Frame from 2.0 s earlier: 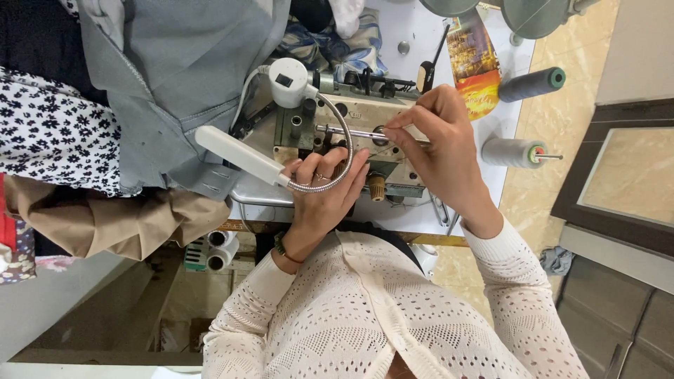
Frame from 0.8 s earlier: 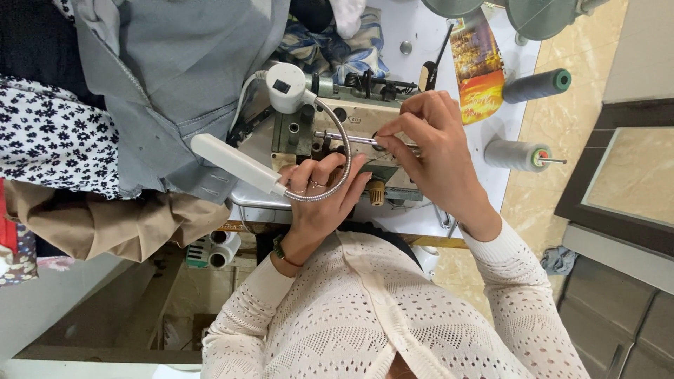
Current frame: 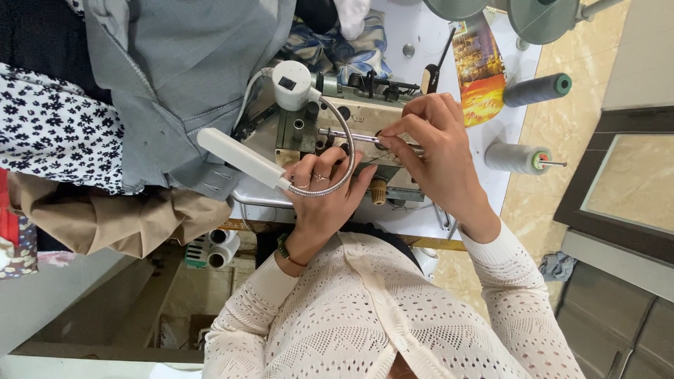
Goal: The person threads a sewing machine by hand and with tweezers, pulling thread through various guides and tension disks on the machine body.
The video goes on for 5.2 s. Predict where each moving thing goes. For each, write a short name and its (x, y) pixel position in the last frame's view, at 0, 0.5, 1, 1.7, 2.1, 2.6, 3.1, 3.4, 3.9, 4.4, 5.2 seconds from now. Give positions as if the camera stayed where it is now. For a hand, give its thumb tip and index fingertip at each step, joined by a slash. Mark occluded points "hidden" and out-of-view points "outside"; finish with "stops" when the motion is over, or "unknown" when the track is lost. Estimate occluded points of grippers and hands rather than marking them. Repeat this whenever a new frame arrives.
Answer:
left hand: (374, 168)/(359, 157) (373, 147)/(354, 152) (357, 145)/(354, 161) (368, 170)/(366, 156) stops
right hand: (383, 135)/(386, 133) (381, 134)/(382, 133) (384, 136)/(383, 133) (390, 116)/(388, 117) (379, 118)/(379, 125) (378, 120)/(377, 125) (379, 121)/(378, 126) (379, 123)/(381, 128) (383, 120)/(381, 127) (374, 124)/(373, 131) (371, 125)/(373, 131)

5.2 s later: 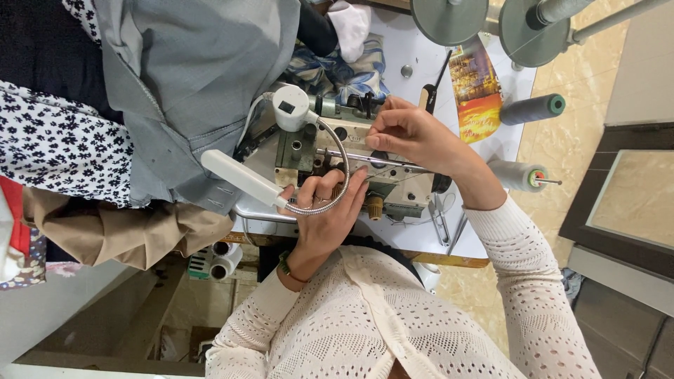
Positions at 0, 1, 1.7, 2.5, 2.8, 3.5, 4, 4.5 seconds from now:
left hand: (363, 186)/(361, 175) (362, 185)/(363, 171) (361, 186)/(363, 167) (361, 192)/(362, 177) (357, 181)/(354, 175) (365, 181)/(346, 175) stops
right hand: (367, 141)/(369, 147) (368, 142)/(371, 148) (368, 144)/(371, 150) (381, 144)/(385, 142) (383, 151)/(384, 151) (373, 145)/(371, 149) (365, 137)/(363, 138) (362, 139)/(362, 141)

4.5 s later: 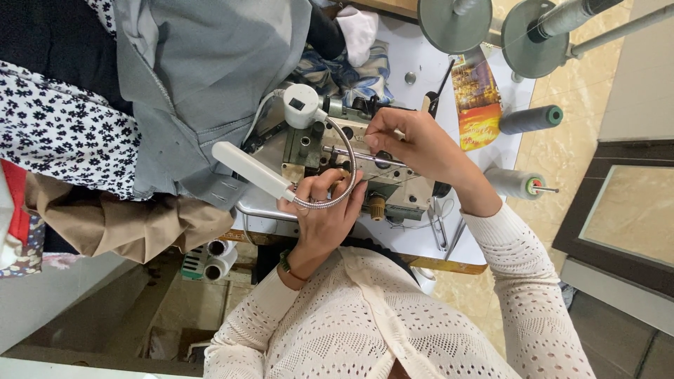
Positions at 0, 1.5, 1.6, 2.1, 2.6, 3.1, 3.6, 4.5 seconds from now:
thin grey sewing thread: (366, 148) (365, 150) (365, 150) (364, 154) (362, 156) (383, 186) (392, 198) (402, 184)
left hand: (370, 182)/(352, 176) (370, 182)/(351, 177) (370, 183)/(351, 177) (360, 175)/(348, 175) (357, 163)/(351, 169) (369, 191)/(373, 192) (387, 219)/(390, 202) (397, 202)/(397, 193)
right hand: (366, 142)/(366, 143) (368, 144)/(366, 147) (366, 144)/(365, 147) (364, 149)/(363, 152) (363, 150)/(362, 152) (419, 131)/(412, 114) (393, 204)/(390, 205) (405, 177)/(408, 151)

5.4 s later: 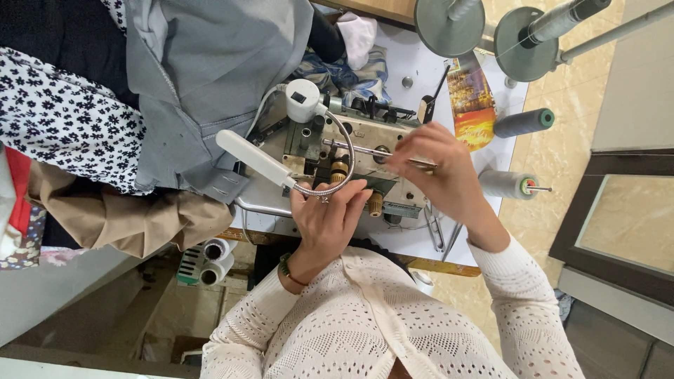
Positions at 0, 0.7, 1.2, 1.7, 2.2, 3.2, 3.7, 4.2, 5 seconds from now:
thin grey sewing thread: (379, 172) (368, 156) (369, 156) (367, 157) (366, 156) (369, 163) (366, 159) (370, 167) (382, 175)
left hand: (364, 190)/(363, 184) (358, 184)/(355, 173) (357, 184)/(353, 172) (356, 182)/(351, 170) (358, 183)/(351, 169) (357, 183)/(351, 169) (359, 183)/(351, 168) (361, 183)/(352, 168) (376, 186)/(356, 183)
right hand: (386, 166)/(388, 165) (372, 146)/(374, 140) (381, 147)/(380, 127) (379, 150)/(377, 128) (375, 148)/(372, 133) (377, 168)/(372, 146) (374, 152)/(372, 149) (377, 163)/(371, 141) (384, 160)/(376, 137)

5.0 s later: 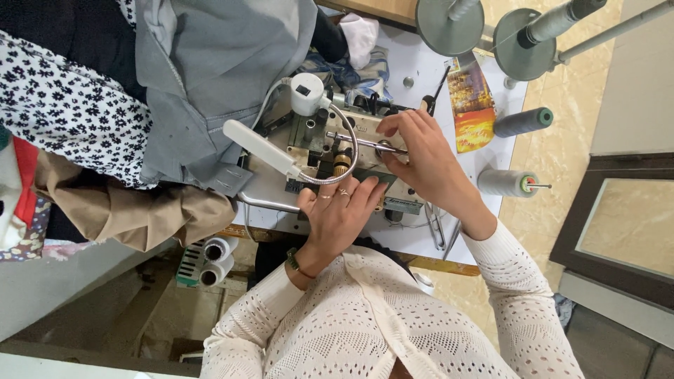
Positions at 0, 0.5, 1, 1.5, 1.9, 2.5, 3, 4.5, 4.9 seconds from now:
thin grey sewing thread: (383, 168) (376, 160) (380, 163) (398, 157) (395, 156) (393, 214) (370, 235) (357, 214) (359, 219)
left hand: (377, 178)/(358, 175) (374, 182)/(361, 183) (377, 181)/(374, 175) (372, 164)/(395, 159) (387, 152)/(388, 156) (377, 242)/(380, 246) (366, 237)/(366, 240) (346, 212)/(349, 214) (349, 213)/(352, 216)
right hand: (385, 155)/(377, 132) (374, 146)/(379, 139) (380, 151)/(384, 146) (391, 159)/(395, 154) (390, 164)/(391, 159) (448, 188)/(460, 170) (372, 232)/(365, 210) (361, 203)/(363, 205) (362, 215)/(367, 218)

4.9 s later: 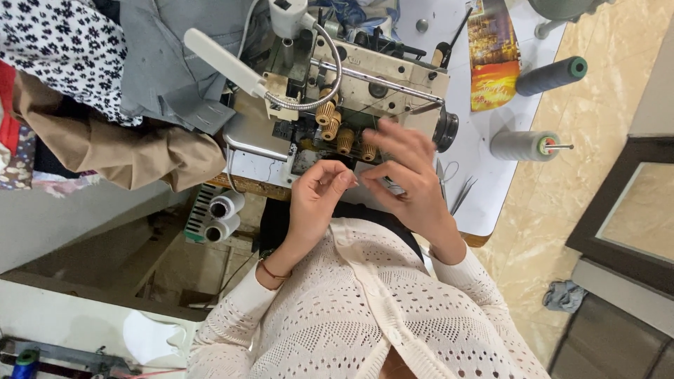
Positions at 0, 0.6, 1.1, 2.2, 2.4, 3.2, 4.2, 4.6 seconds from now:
thin grey sewing thread: (358, 178) (357, 163) (348, 150) (356, 104) (360, 103) stops
left hand: (348, 171)/(351, 175) (350, 161)/(356, 166) (324, 155)/(331, 154) (342, 140)/(335, 120) (341, 141)/(337, 120) (341, 142)/(342, 127) (346, 142)/(348, 127) (345, 141)/(348, 127)
right hand: (360, 173)/(365, 176) (363, 162)/(361, 159) (362, 128)/(364, 128) (373, 78)/(373, 78) (380, 73)/(378, 78) (377, 63)/(378, 69) (369, 67)/(375, 73) (370, 68)/(377, 74)

